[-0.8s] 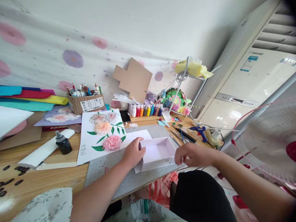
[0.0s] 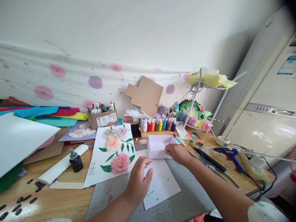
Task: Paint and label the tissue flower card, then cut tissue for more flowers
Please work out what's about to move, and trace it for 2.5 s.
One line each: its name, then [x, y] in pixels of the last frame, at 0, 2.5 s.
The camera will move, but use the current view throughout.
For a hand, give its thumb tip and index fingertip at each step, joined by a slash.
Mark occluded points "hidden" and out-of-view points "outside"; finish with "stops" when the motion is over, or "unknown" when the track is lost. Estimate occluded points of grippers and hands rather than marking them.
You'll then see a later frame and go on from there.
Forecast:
right hand: [167, 152]/[167, 154] [193, 189]/[186, 186]

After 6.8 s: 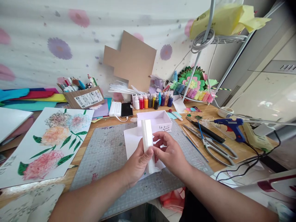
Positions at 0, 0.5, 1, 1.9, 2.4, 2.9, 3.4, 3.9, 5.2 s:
white tissue roll: [148, 146] [151, 145] [153, 149] [146, 160] [144, 152] [148, 156] [148, 156] [142, 141] [144, 149]
left hand: [152, 147]/[156, 139] [158, 148]/[152, 136] [157, 151]/[157, 138] [148, 151]/[159, 145] [148, 150]/[156, 137] [154, 148]/[158, 141] [155, 148]/[158, 143] [141, 134]/[147, 133] [148, 147]/[155, 138]
right hand: [151, 148]/[152, 137] [154, 148]/[156, 138] [157, 146]/[162, 149] [179, 137]/[185, 137] [195, 130]/[197, 129] [209, 131]/[211, 130] [202, 131]/[205, 129] unknown

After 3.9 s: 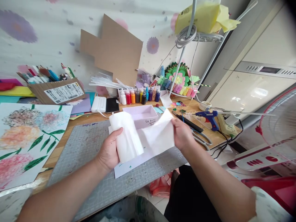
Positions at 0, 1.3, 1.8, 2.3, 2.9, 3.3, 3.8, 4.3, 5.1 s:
white tissue roll: [126, 136] [128, 144] [128, 144] [131, 151] [116, 130] [115, 132] [132, 145] [125, 153] [126, 160]
white tissue sheet: hidden hidden hidden hidden [174, 127] [148, 140] [148, 136] stops
left hand: [125, 129]/[132, 128] [132, 141]/[140, 133] [131, 139]/[137, 129] [135, 138]/[143, 135] [116, 120]/[120, 119] [115, 122]/[119, 119] [119, 130]/[138, 130] [123, 136]/[136, 132] [130, 135]/[138, 133]

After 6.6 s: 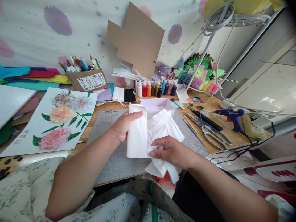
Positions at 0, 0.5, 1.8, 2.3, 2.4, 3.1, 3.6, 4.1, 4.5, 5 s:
white tissue roll: [137, 131] [138, 136] [101, 143] [97, 153] [99, 152] [106, 143] [108, 141] [106, 142] [107, 141] [108, 139]
black smartphone: [129, 96] [129, 96] [130, 93] [116, 100] [115, 100] [117, 103] [117, 103] [116, 102] [113, 101] [113, 101]
white tissue sheet: [163, 165] [206, 120] [137, 120] [137, 120] [137, 120] hidden hidden hidden hidden hidden
left hand: [144, 113]/[143, 117] [146, 117]/[147, 124] [106, 128]/[122, 126] [105, 136]/[121, 134] [106, 138]/[123, 135] [108, 135]/[130, 134] [110, 134]/[130, 133] stops
right hand: [148, 156]/[149, 158] [197, 110]/[198, 107] [129, 99]/[134, 98] [117, 105]/[122, 103] [116, 105]/[121, 104] [118, 107]/[122, 102] [118, 105]/[121, 102] [119, 102]/[122, 100] [119, 98]/[118, 97] [113, 103]/[115, 103]

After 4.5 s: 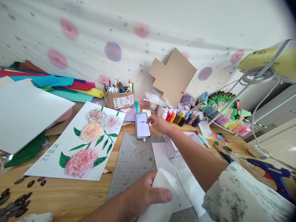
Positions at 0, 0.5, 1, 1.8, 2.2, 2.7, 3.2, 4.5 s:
white tissue roll: [161, 196] [161, 193] [165, 191] [165, 192] [168, 189] stops
right hand: [149, 123]/[147, 121] [143, 128]/[144, 128] [146, 130]/[138, 126] [150, 126]/[146, 127] [157, 129]/[149, 130] [153, 131]/[147, 131] [152, 128]/[146, 127] [152, 128]/[146, 129]

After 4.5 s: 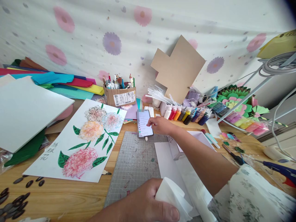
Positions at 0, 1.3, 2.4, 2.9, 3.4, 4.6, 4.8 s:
left hand: [183, 219]/[195, 199] outside/[195, 204] outside/[196, 204] outside/[197, 207] outside/[196, 203] outside/[197, 206] outside/[197, 207]
right hand: [154, 127]/[148, 127] [155, 129]/[149, 131] [158, 127]/[152, 128] [155, 138]/[148, 138] [157, 129]/[150, 128] [157, 128]/[153, 130] [158, 126]/[153, 127]

